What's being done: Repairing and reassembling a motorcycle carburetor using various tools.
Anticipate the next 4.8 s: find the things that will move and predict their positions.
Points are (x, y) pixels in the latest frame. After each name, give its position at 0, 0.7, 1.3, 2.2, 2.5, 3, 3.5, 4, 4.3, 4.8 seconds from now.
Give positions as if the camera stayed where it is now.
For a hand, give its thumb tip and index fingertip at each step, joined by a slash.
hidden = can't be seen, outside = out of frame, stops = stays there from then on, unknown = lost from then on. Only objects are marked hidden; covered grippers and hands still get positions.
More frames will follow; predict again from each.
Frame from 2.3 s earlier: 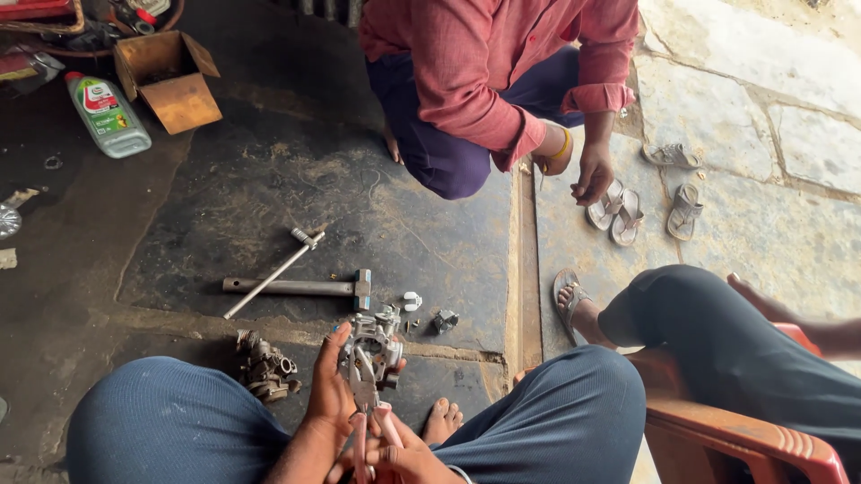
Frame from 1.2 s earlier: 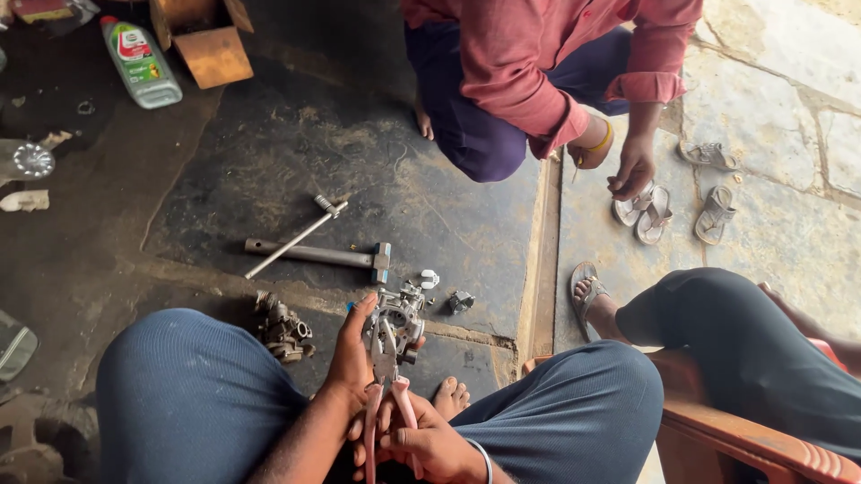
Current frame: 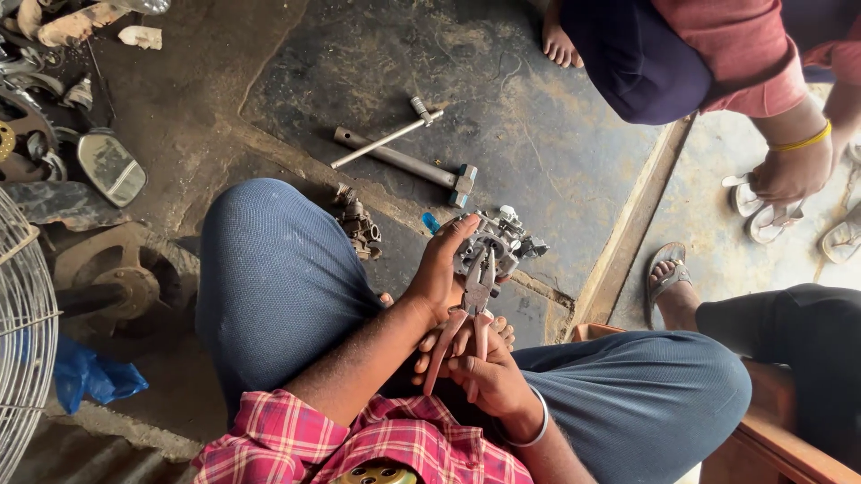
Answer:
silver carburetor body: (490, 250) (494, 250) (495, 248) (502, 244) stops
right hand: (463, 356)/(445, 335) (466, 355)/(449, 337) (459, 362)/(465, 349) (476, 359)/(455, 346) (468, 356)/(454, 320) (472, 345)/(448, 327) (480, 358)/(458, 333) (479, 359)/(465, 339) (478, 358)/(458, 327) (474, 359)/(451, 342)

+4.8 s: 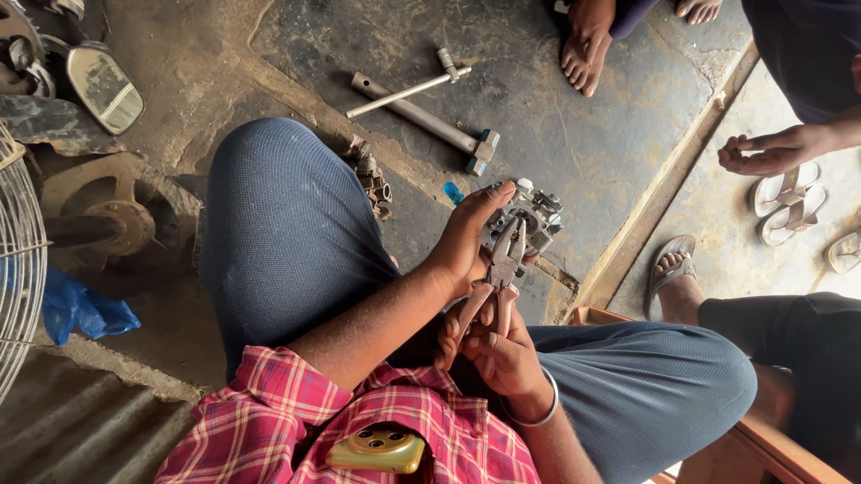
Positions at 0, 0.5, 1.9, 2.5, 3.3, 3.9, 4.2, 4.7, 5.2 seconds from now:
silver carburetor body: (523, 221) (515, 238) (514, 255) (518, 239) (608, 256) (584, 259) (565, 266) stops
pink-handled pliers: (499, 278) (497, 282) (487, 298) (508, 282) (622, 301) (581, 318) (540, 340) (549, 342) (562, 338)
small blue-handled screwdriver: (452, 192) (465, 196) (541, 211) (508, 197) (435, 175) (546, 175) stops
left hand: (502, 188)/(519, 190) (501, 195)/(522, 200) (507, 211)/(527, 236) (510, 197)/(532, 219) (454, 214)/(447, 209) (553, 297)/(572, 232) (595, 315)/(534, 236) (567, 303)/(530, 227) (565, 330)/(554, 232)
right hand: (482, 337)/(459, 318) (472, 344)/(449, 331) (454, 363)/(440, 340) (474, 350)/(460, 326) (580, 349)/(557, 333) (526, 393)/(508, 367) (500, 426)/(472, 400) (500, 430)/(481, 402) (510, 423)/(499, 398)

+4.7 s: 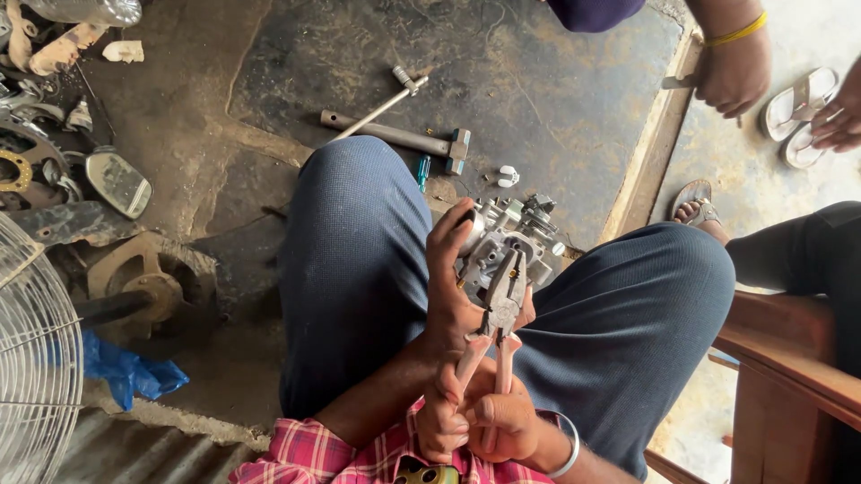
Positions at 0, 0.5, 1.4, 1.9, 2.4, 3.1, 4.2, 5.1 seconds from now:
silver carburetor body: (506, 250) (519, 253) (455, 151) (455, 146) (487, 184) (499, 200) stops
pink-handled pliers: (499, 327) (513, 321) (533, 276) (446, 255) (441, 260) stops
left hand: (530, 283)/(459, 219) (540, 309)/(491, 217) (455, 202)/(458, 107) (464, 178)/(435, 109) (478, 226)/(485, 141) (479, 236)/(513, 169) stops
right hand: (481, 421)/(461, 396) (495, 412)/(480, 389) (572, 311)/(525, 277) (468, 273)/(458, 251) (571, 208)/(566, 204) (523, 204)/(524, 208) (528, 196)/(527, 192) (519, 202)/(520, 206)

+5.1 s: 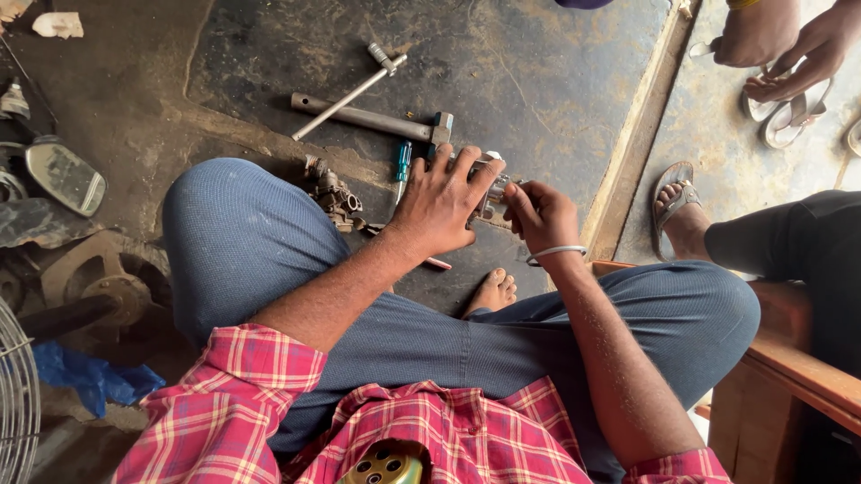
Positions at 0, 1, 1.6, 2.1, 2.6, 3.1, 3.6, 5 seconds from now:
silver carburetor body: (487, 191) (482, 187) (469, 184) (469, 182) (493, 189) (474, 204) (477, 212) (482, 219)
small brass jet tube: hidden hidden (545, 187) (551, 201) (555, 199) (576, 224) (576, 237) (565, 247)
left hand: (462, 232)/(496, 161) (459, 229)/(491, 160) (459, 226)/(472, 147) (458, 222)/(471, 144) (481, 228)/(500, 146) (480, 253)/(471, 160) (478, 252)/(471, 166) (479, 258)/(480, 175)
right hand: (507, 192)/(509, 196) (499, 197)/(506, 179) (560, 193)/(539, 193) (560, 209)/(555, 198) (574, 201)/(566, 188) (596, 222)/(590, 211) (597, 235)/(594, 220) (585, 248)/(581, 237)

